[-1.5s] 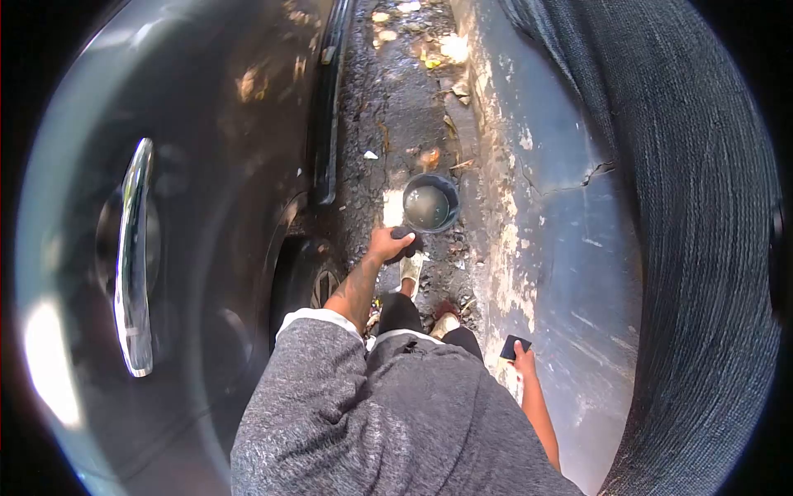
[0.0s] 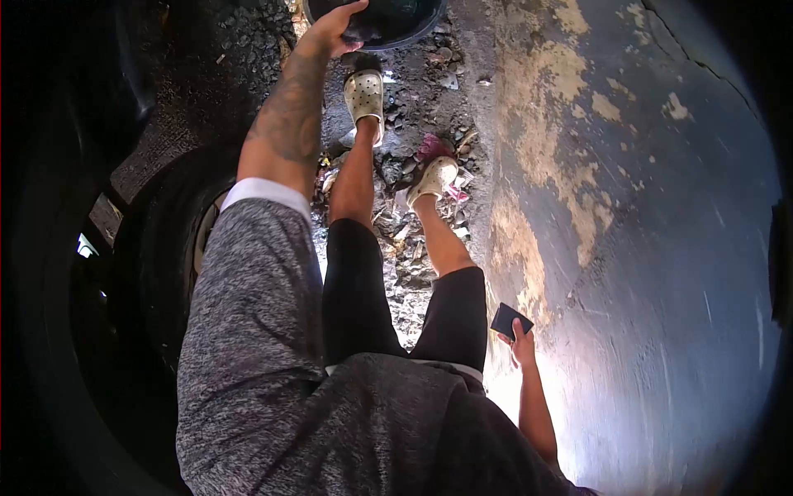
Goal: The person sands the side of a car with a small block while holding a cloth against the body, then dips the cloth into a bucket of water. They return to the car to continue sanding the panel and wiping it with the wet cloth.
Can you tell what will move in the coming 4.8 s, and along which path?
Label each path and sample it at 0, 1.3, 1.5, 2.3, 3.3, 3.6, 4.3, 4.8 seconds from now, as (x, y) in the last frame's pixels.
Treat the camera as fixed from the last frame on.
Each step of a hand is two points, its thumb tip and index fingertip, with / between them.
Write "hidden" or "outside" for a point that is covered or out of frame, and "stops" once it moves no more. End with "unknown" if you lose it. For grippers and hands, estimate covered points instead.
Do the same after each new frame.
dark wet cloth: (375, 21) outside outside outside outside outside outside outside
sandpaper-wrapped sanding block: (511, 322) outside outside outside outside outside outside outside
left hand: (366, 16)/(368, 15) outside outside outside outside outside outside outside
right hand: (517, 315)/(508, 316) outside outside outside outside outside outside outside

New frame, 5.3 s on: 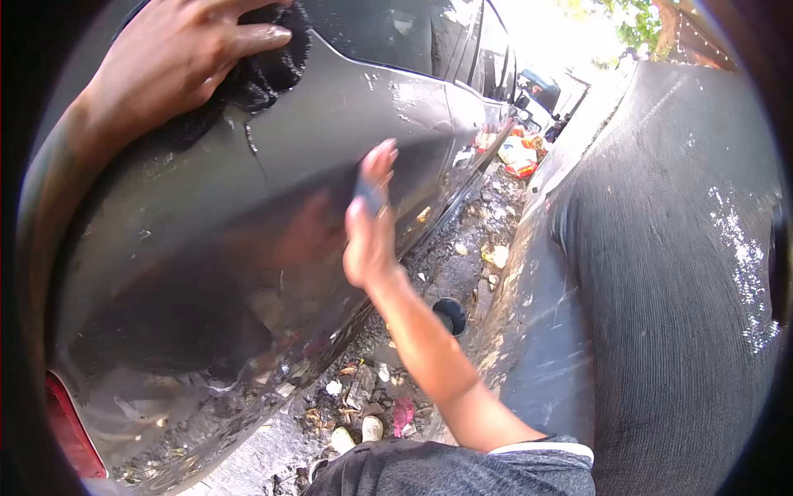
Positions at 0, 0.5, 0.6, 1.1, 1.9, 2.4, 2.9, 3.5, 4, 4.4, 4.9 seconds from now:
dark wet cloth: (248, 77) (255, 77) (255, 76) (259, 73) (257, 76) (264, 75) (260, 76) (243, 90) (246, 92) (249, 96) (258, 95)
sandpaper-wrapped sanding block: (368, 191) (379, 159) (343, 207) (406, 162) (362, 196) (422, 152) (451, 180) (366, 137) (433, 141) (391, 182) (400, 173)
left hand: (225, 62)/(282, 34) (208, 44)/(268, 17) (207, 44)/(267, 16) (198, 52)/(267, 19) (210, 55)/(279, 21) (204, 56)/(269, 23) (220, 52)/(287, 21) (242, 74)/(289, 73) (242, 71)/(292, 68) (244, 70)/(292, 64) (253, 125)/(306, 54)
right hand: (369, 181)/(395, 135) (364, 172)/(400, 128) (342, 208)/(374, 148) (380, 179)/(409, 135) (372, 185)/(400, 139) (400, 159)/(416, 124) (475, 187)/(469, 152) (374, 138)/(386, 108) (472, 134)/(441, 115) (432, 173)/(414, 152) (469, 161)/(427, 150)

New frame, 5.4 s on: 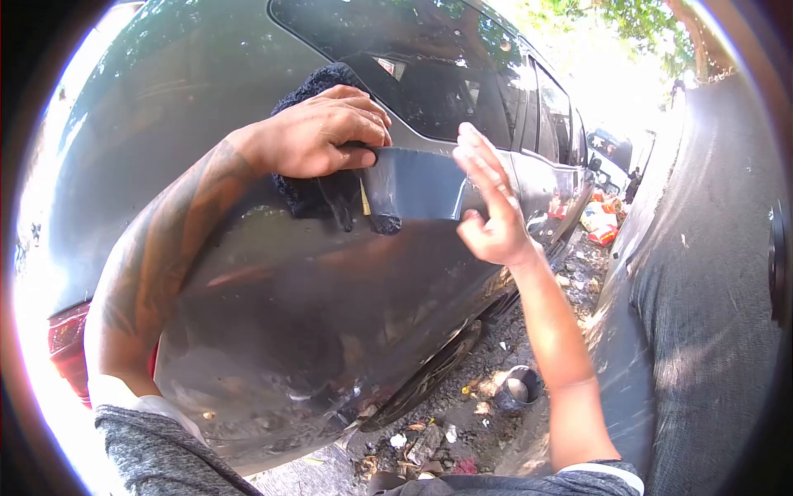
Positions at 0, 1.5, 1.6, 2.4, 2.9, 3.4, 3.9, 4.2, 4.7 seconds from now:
dark wet cloth: (322, 180) (367, 168) (368, 167) (372, 171) stops
sandpaper-wrapped sanding block: (415, 185) (495, 239) (491, 236) (464, 216) (465, 220) (467, 225) (468, 230) (475, 222) (420, 290)
left hand: (366, 160)/(380, 145) (359, 178)/(366, 154) (359, 179)/(366, 154) (365, 178)/(372, 153) (354, 168)/(384, 152) (353, 181)/(388, 162) (364, 189)/(390, 158) (367, 180)/(390, 159) (370, 179)/(392, 160)
right hand: (463, 196)/(462, 141) (481, 244)/(498, 210) (410, 271)/(431, 222) (455, 209)/(477, 176) (440, 238)/(467, 206) (457, 223)/(474, 190) (452, 234)/(470, 201) (456, 226)/(475, 195) (423, 277)/(443, 236)

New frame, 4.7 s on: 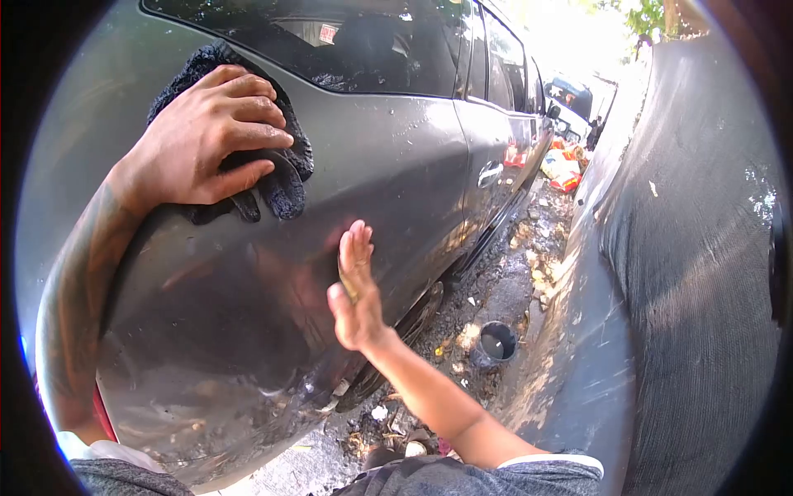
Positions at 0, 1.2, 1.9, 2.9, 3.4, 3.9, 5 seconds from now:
sandpaper-wrapped sanding block: (346, 278) (412, 173) (388, 213) (398, 229) (420, 211) (379, 271) (390, 239)
right hand: (347, 261)/(367, 209) (396, 175)/(418, 135) (383, 205)/(405, 160) (396, 224)/(416, 185) (397, 229)/(417, 191) (372, 275)/(397, 238) (391, 232)/(405, 188)

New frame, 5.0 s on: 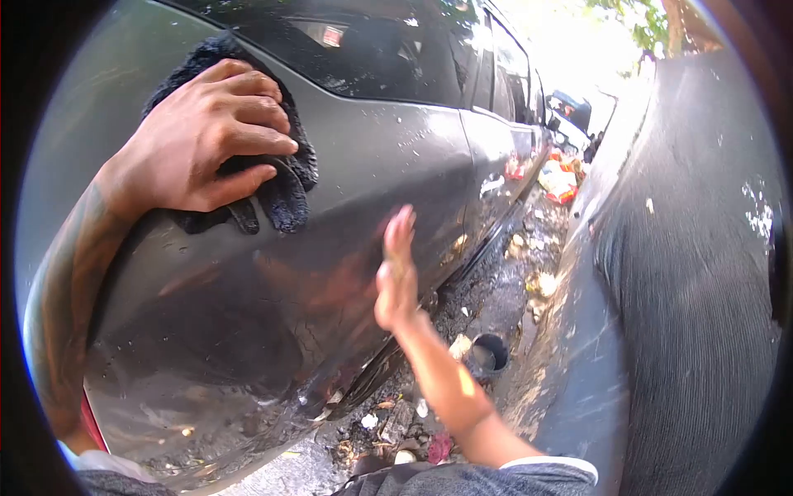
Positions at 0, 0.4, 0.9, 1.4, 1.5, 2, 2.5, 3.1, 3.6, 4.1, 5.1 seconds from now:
dark wet cloth: (263, 159) (270, 161) (262, 175) (240, 143) (245, 144) (245, 148) (245, 148) (246, 150) (246, 150) (243, 151) (204, 61)
sandpaper-wrapped sanding block: (393, 254) (395, 236) (398, 211) (395, 205) (395, 204) (392, 197) (295, 275) (348, 230) (330, 279) (432, 189) (396, 173)
left hand: (254, 168)/(283, 138) (253, 165)/(281, 138) (256, 233)/(275, 147) (236, 156)/(235, 134) (237, 156)/(239, 131) (242, 159)/(245, 128) (241, 164)/(247, 129) (251, 160)/(253, 125) (249, 159)/(250, 127) (250, 159)/(253, 124) (268, 163)/(278, 121)
right hand: (394, 247)/(410, 201) (387, 232)/(399, 181) (380, 218)/(411, 175) (319, 290)/(349, 233) (318, 285)/(340, 225) (364, 204)/(401, 160) (293, 287)/(311, 218) (325, 249)/(360, 191) (326, 281)/(350, 218) (406, 201)/(430, 166) (360, 198)/(385, 153)

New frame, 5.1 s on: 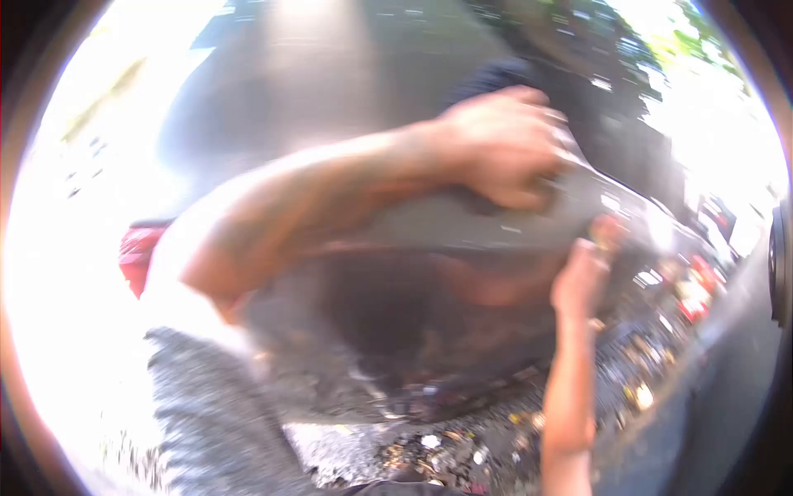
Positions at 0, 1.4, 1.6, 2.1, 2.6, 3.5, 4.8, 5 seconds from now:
left hand: (534, 194)/(549, 167) (540, 192)/(548, 157) (542, 196)/(552, 163) (541, 194)/(552, 161) (552, 183)/(555, 161) stops
right hand: (570, 248)/(596, 220) (533, 270)/(555, 239) (520, 283)/(541, 252) (541, 263)/(556, 240) (494, 284)/(530, 249) (553, 271)/(565, 246) (514, 292)/(527, 257) (503, 285)/(524, 248)

